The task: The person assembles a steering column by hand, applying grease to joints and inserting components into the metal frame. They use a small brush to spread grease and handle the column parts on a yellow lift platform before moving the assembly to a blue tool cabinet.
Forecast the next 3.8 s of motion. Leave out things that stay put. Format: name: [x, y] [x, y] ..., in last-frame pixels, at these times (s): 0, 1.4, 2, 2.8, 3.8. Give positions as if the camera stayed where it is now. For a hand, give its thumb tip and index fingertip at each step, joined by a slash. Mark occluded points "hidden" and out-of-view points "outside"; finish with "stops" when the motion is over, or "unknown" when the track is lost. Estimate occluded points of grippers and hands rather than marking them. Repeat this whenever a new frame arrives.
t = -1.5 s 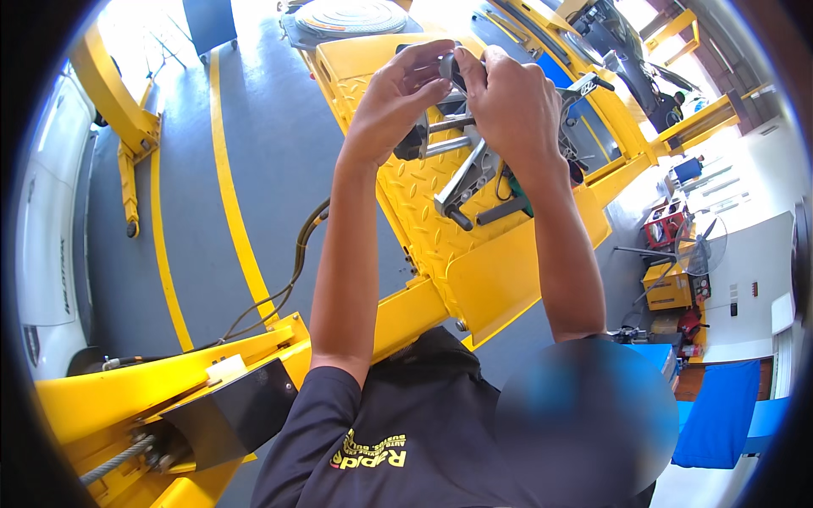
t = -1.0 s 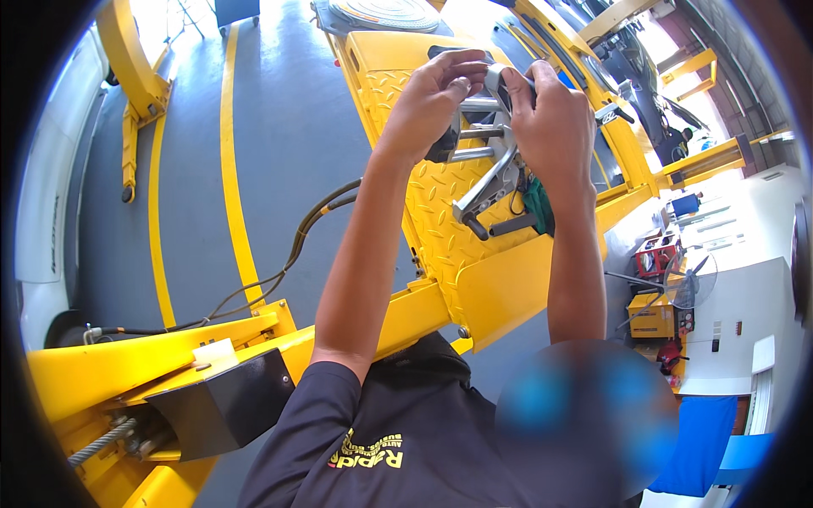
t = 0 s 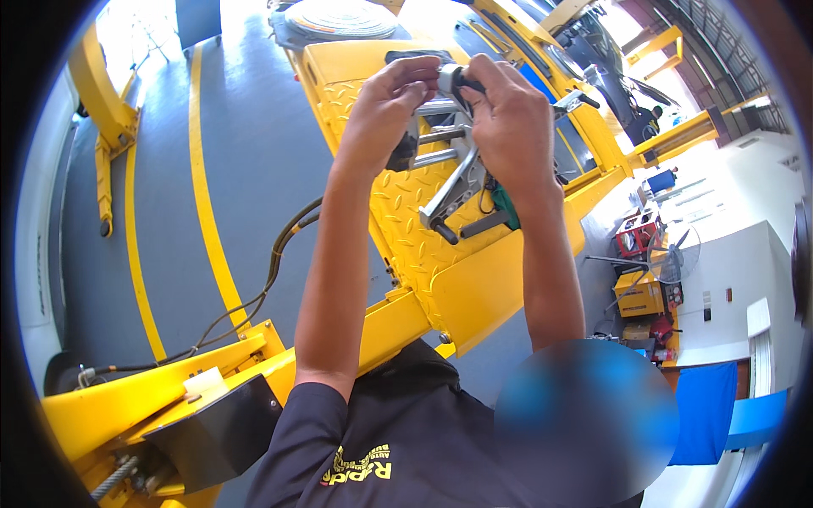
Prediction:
black-handled metal pin: [467, 83] [476, 80] [472, 80] [473, 80] [485, 85]
left hand: [424, 87]/[440, 64] [446, 67]/[449, 64] [446, 64]/[450, 70] [439, 65]/[446, 66] [465, 98]/[451, 90]
right hand: [480, 91]/[471, 75] [472, 86]/[492, 91] [466, 84]/[486, 88] [468, 84]/[484, 89] [478, 87]/[496, 96]

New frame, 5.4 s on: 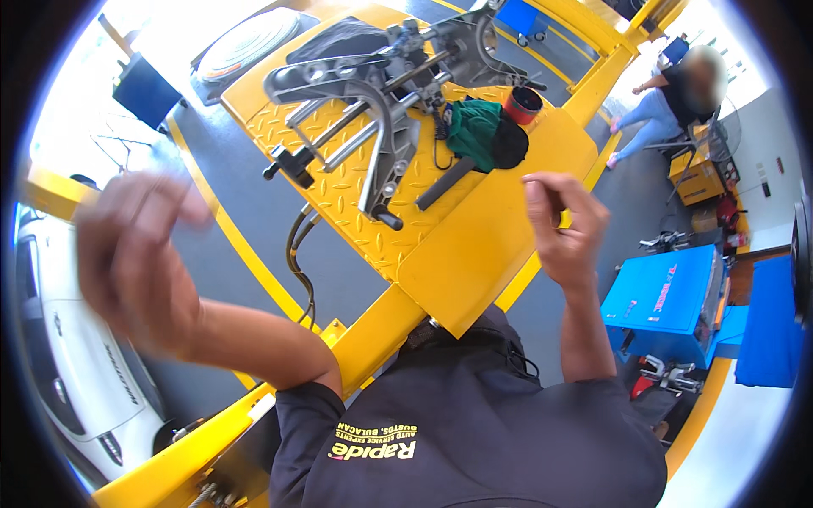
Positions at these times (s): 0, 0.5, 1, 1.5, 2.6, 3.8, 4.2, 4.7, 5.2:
right hand: [530, 188]/[533, 181] [775, 333]/[773, 322] [796, 282]/[794, 267] [573, 4]/outside outside outside stops

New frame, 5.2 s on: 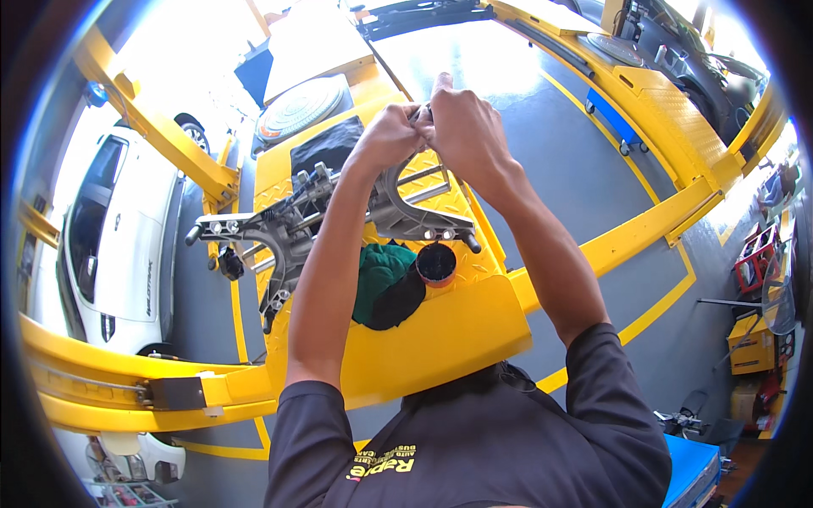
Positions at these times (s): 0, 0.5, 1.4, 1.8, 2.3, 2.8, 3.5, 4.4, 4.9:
black-handled metal pin: [426, 114] [483, 114] [382, 268] [354, 276] [346, 259] [382, 260] [400, 271] stops
flat black grease applicator: hidden hidden hidden hidden hidden [447, 252] [455, 250] [466, 244] [470, 249]
left hand: [439, 128]/[431, 130] [460, 135]/[436, 129] [356, 251]/[354, 251] [326, 267]/[340, 250] [341, 264]/[357, 246] [389, 269]/[378, 250] [408, 284]/[395, 262] [409, 284]/[401, 267] [409, 289]/[398, 270]
right hand: [429, 123]/[444, 105] [466, 114]/[481, 106] [400, 256]/[395, 267] [366, 280]/[359, 265] [435, 280]/[438, 253] [448, 250]/[446, 241] [472, 246]/[470, 235] [493, 238]/[490, 228] [499, 252]/[494, 240]

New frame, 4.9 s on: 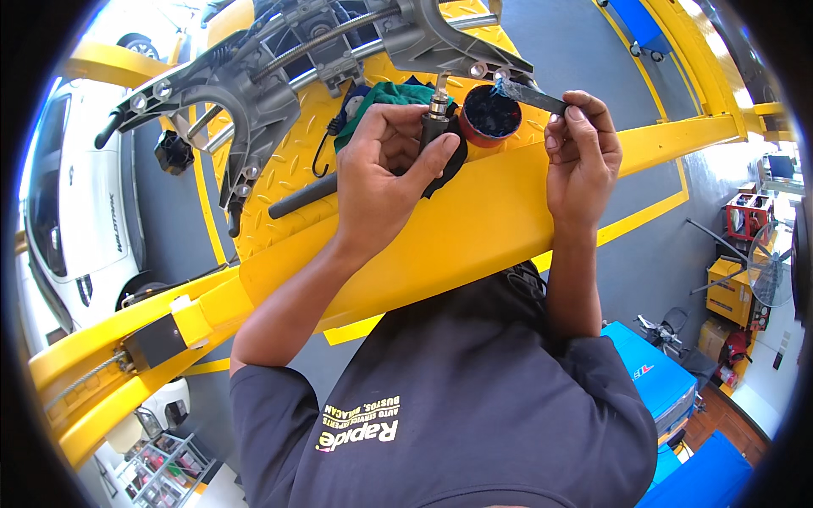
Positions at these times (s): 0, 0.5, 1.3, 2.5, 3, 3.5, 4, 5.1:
black-handled metal pin: [436, 121] [442, 124] [450, 132] [449, 131] [451, 132] [452, 132] [457, 135] [458, 136]
flat black grease applicator: [533, 98] [514, 113] [502, 114] [498, 116] [500, 116] stops
left hand: [451, 143]/[429, 116] [459, 149]/[432, 123] [464, 161]/[440, 126] [455, 158]/[437, 119] [455, 157]/[444, 120] [453, 154]/[447, 120] [461, 160]/[449, 125] [458, 160]/[452, 122]
right hand: [577, 109]/[570, 93] [549, 120]/[548, 105] [539, 123]/[538, 108] stops

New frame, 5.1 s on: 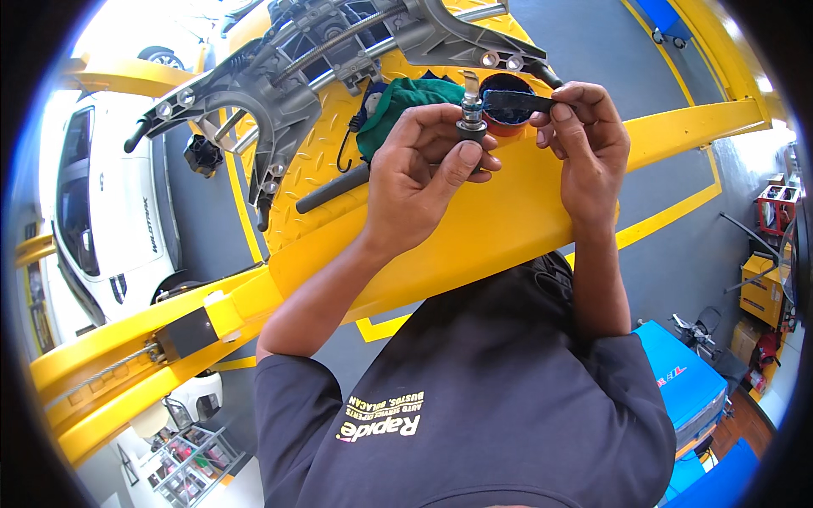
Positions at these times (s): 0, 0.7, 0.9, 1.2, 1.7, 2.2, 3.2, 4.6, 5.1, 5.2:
left hand: [472, 148]/[465, 112] [465, 142]/[477, 112] [468, 145]/[481, 116] [466, 146]/[484, 117] [464, 148]/[492, 123] [451, 143]/[479, 116] [465, 148]/[467, 114] [451, 144]/[484, 127] [458, 147]/[487, 132] [459, 149]/[483, 131]

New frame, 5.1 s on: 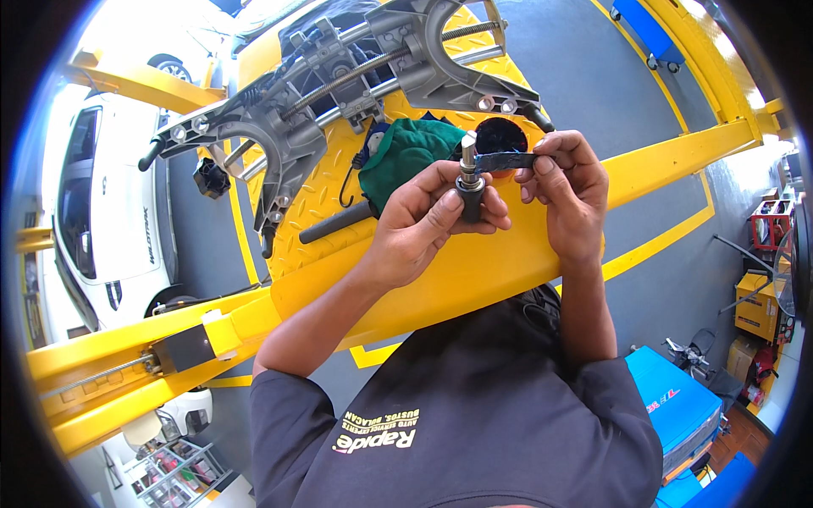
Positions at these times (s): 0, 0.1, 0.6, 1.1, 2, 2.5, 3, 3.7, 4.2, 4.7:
black-handled metal pin: [470, 184] [469, 183] [472, 180] [472, 177] [457, 164] [481, 107] [537, 9] outside outside outside
flat black grease applicator: [508, 161] [509, 160] [511, 160] [509, 158] [508, 144] hidden hidden [518, 142] stops
left hand: [453, 191]/[480, 176] [453, 193]/[476, 176] [458, 193]/[470, 169] [465, 197]/[463, 168] [450, 178]/[451, 152] [473, 124]/[469, 92] [539, 23]/[524, 18] outside outside outside
right hand: [542, 160]/[538, 148] [541, 160]/[539, 150] [542, 160]/[541, 151] [547, 160]/[544, 149] [526, 151]/[523, 138] [500, 172]/[505, 126] [534, 52]/[569, 18] outside outside outside

